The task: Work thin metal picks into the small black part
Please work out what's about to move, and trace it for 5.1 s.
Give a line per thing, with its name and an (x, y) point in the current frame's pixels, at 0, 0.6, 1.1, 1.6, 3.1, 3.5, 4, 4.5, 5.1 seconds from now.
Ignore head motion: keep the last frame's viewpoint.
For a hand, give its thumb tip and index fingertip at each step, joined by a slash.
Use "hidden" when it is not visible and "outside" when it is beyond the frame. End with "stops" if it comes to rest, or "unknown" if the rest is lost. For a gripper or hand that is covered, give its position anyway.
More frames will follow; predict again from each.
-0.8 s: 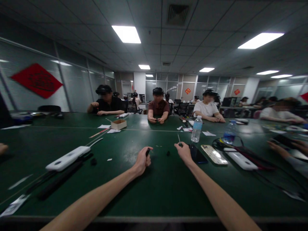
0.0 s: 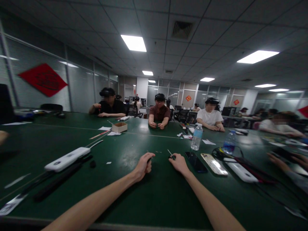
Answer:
black-handled metal pick: (172, 155) (159, 162) (158, 165) (158, 165) (160, 159) stops
small black part: (161, 161) (154, 162) stops
left hand: (152, 155)/(154, 156) (151, 153)/(154, 163) (152, 154)/(151, 167) (152, 154)/(151, 168) (157, 159)/(152, 167) (156, 162)/(150, 167) (155, 164)/(151, 168) (155, 163)/(151, 167) (153, 169)/(157, 163)
right hand: (171, 159)/(171, 158) (158, 165)/(156, 160) (157, 168)/(154, 164) (156, 168)/(154, 163) (158, 164)/(158, 161) stops

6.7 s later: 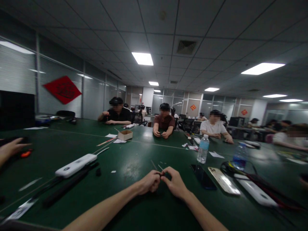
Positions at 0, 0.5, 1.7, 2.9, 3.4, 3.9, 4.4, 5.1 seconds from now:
left hand: (159, 181)/(162, 176) (160, 180)/(162, 176) (164, 176)/(162, 180) (165, 178)/(165, 178) (163, 172)/(162, 179) stops

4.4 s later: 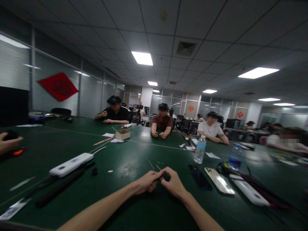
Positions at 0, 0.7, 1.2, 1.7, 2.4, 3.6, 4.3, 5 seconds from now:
black-handled metal pick: (164, 173) (164, 172) (166, 170) (164, 174) (161, 178) (154, 179) (162, 171) (162, 175)
black-handled metal pick: (154, 170) (154, 169) (152, 168) (149, 170) (148, 170) hidden (148, 169) (148, 169)
small black part: (159, 177) (160, 175) (156, 173) (153, 168) stops
left hand: (161, 171)/(160, 180) (160, 170)/(160, 177) (154, 164)/(160, 176) (151, 162)/(157, 168) (150, 162)/(156, 167) (149, 163)/(151, 165) (150, 163)/(155, 166) (150, 162)/(155, 167)
right hand: (164, 178)/(161, 175) (165, 176)/(162, 172) (166, 173)/(165, 174) (163, 177)/(163, 176) (161, 178)/(158, 177) (154, 179)/(152, 185) (165, 172)/(161, 173) (162, 178)/(161, 175)

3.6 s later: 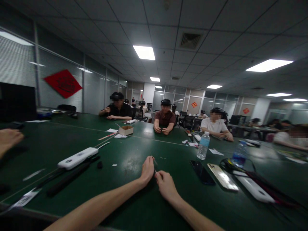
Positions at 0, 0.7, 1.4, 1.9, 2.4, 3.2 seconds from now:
black-handled metal pick: (156, 173) (165, 167) (165, 170) (165, 171) (165, 172) (167, 172)
small black part: (154, 160) (153, 162) (154, 162) (155, 163) (155, 163) (156, 169)
left hand: (152, 158)/(154, 160) (153, 158)/(158, 161) (153, 157)/(158, 162) (154, 158)/(159, 163) (155, 159)/(158, 164) (157, 166)/(159, 171)
right hand: (157, 173)/(154, 179) (168, 167)/(164, 168) (165, 173)/(163, 170) stops

